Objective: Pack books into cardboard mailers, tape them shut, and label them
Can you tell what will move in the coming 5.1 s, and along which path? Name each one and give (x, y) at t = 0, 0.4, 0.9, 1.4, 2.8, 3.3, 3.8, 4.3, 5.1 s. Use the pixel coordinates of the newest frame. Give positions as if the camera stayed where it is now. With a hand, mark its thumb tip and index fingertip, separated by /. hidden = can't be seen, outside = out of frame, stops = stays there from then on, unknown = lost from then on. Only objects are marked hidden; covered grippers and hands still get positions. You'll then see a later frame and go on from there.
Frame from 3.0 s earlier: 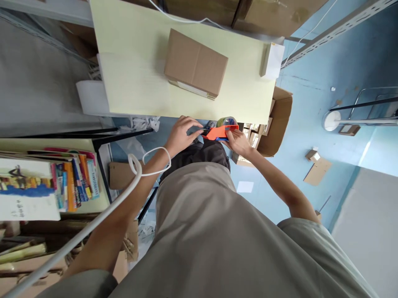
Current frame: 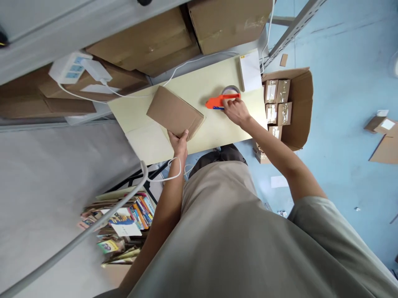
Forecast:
small brown cardboard mailer box: (175, 113) (177, 124) (178, 131) (181, 132) (177, 144) (181, 135) (181, 135) (181, 134) (195, 140)
orange and blue tape dispenser: (222, 101) (209, 128) (202, 145) (229, 120) outside hidden hidden hidden hidden
left hand: (188, 127)/(171, 119) (175, 129)/(168, 121) (197, 121)/(179, 106) (201, 129)/(186, 109) (156, 102)/(134, 79) (201, 144)/(201, 134) (204, 143)/(204, 133) (180, 152)/(175, 143) (191, 135)/(184, 137)
right hand: (223, 110)/(224, 100) (211, 130)/(212, 121) (208, 150)/(205, 146) (231, 128)/(232, 120) outside (219, 141)/(217, 136) (204, 144)/(205, 131) (203, 143)/(206, 134) (202, 133)/(221, 130)

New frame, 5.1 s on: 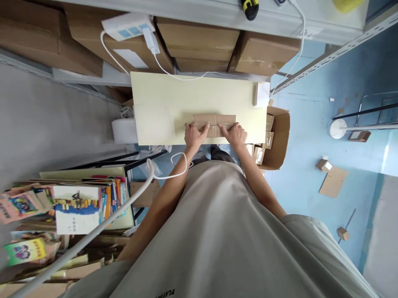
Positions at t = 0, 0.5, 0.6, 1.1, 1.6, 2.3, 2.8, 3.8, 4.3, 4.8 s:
small brown cardboard mailer box: (214, 126) (215, 126) (219, 119) (223, 116) stops
white adhesive label: hidden hidden hidden hidden hidden (259, 93) (260, 91) (258, 111) (258, 116) (261, 106)
left hand: (209, 124)/(199, 125) (203, 126)/(200, 127) (204, 130)/(201, 123) (205, 132)/(207, 125) (203, 126)/(197, 113) (247, 110)/(250, 104) (253, 98)/(247, 87) (248, 115)/(253, 104) unknown
right hand: (219, 123)/(233, 127) (228, 126)/(233, 131) (233, 127)/(236, 129) (238, 130)/(236, 126) (252, 117)/(248, 110) (259, 105)/(255, 100) (263, 95)/(260, 89) (261, 120)/(256, 124) (261, 128)/(257, 131) (274, 94)/(270, 93)

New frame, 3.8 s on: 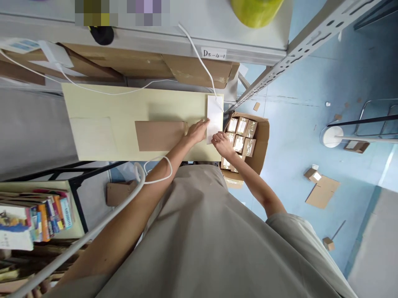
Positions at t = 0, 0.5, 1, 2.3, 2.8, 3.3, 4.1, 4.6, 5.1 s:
white adhesive label: (215, 128) (212, 135) (186, 138) (78, 153) (90, 144) (98, 149) (129, 141) (153, 146) (158, 146)
right hand: (214, 141)/(211, 144) (215, 150)/(211, 152) (187, 130)/(197, 123) (63, 162)/(86, 162) (93, 151)/(109, 154) (87, 154)/(110, 156) (133, 156)/(136, 154) (156, 140)/(158, 141) (165, 149)/(166, 150)

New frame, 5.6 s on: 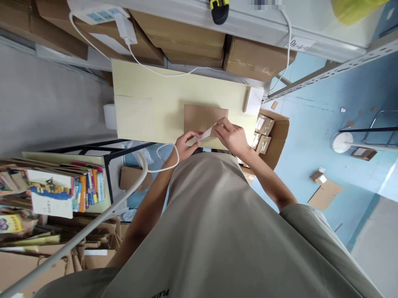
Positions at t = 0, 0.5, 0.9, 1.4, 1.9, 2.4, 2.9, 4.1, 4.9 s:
white adhesive label: (207, 133) (196, 144) (200, 130) (205, 122) (206, 121) (206, 122) (204, 121) (204, 122) (206, 123)
left hand: (203, 142)/(199, 139) (195, 140)/(190, 123) (190, 128)/(188, 127) (195, 118)/(194, 121) stops
right hand: (216, 129)/(213, 129) (208, 149)/(207, 152) (215, 136)/(220, 139) (218, 119)/(222, 126) (221, 121)/(220, 123) (222, 122)/(221, 119) (205, 130)/(209, 116) (205, 125)/(204, 116) (204, 137)/(202, 132)

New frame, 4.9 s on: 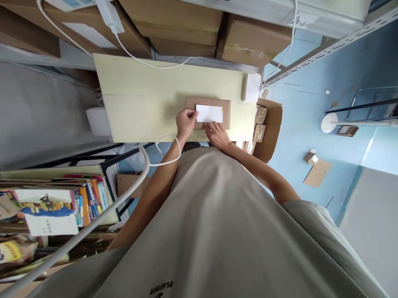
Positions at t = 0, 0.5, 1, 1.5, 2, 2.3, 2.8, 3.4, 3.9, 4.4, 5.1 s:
small brown cardboard mailer box: (208, 113) (208, 113) (208, 113) (208, 113) (208, 113) (208, 113) (252, 131) (268, 152) (260, 148) (264, 147) (264, 148)
white adhesive label: (210, 113) (210, 113) (210, 113) (210, 113) (210, 113) (210, 113) (258, 120) (273, 153) (263, 150) hidden hidden
left hand: (197, 112)/(197, 114) (196, 115)/(195, 113) (195, 115)/(195, 115) (191, 115)/(194, 110) (188, 122)/(189, 117) (189, 130)/(181, 119) (240, 133)/(238, 120) (265, 153)/(268, 148) (258, 146)/(259, 143) (260, 147)/(264, 145) (259, 146)/(263, 144)
right hand: (207, 129)/(204, 124) (205, 128)/(200, 118) (199, 132)/(197, 122) (197, 116)/(196, 112) (213, 120)/(211, 118) (234, 125)/(236, 119) (266, 142)/(262, 138) (267, 161)/(264, 163) (256, 156)/(255, 161) unknown

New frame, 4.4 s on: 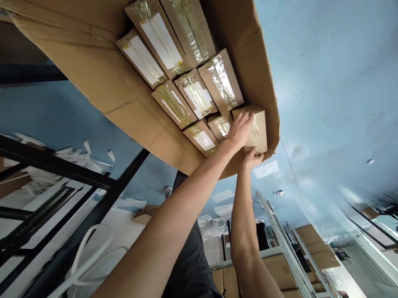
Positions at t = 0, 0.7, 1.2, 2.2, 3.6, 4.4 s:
left hand: (245, 126)/(254, 112) (242, 124)/(253, 110) (211, 200)/(218, 185) outside outside outside

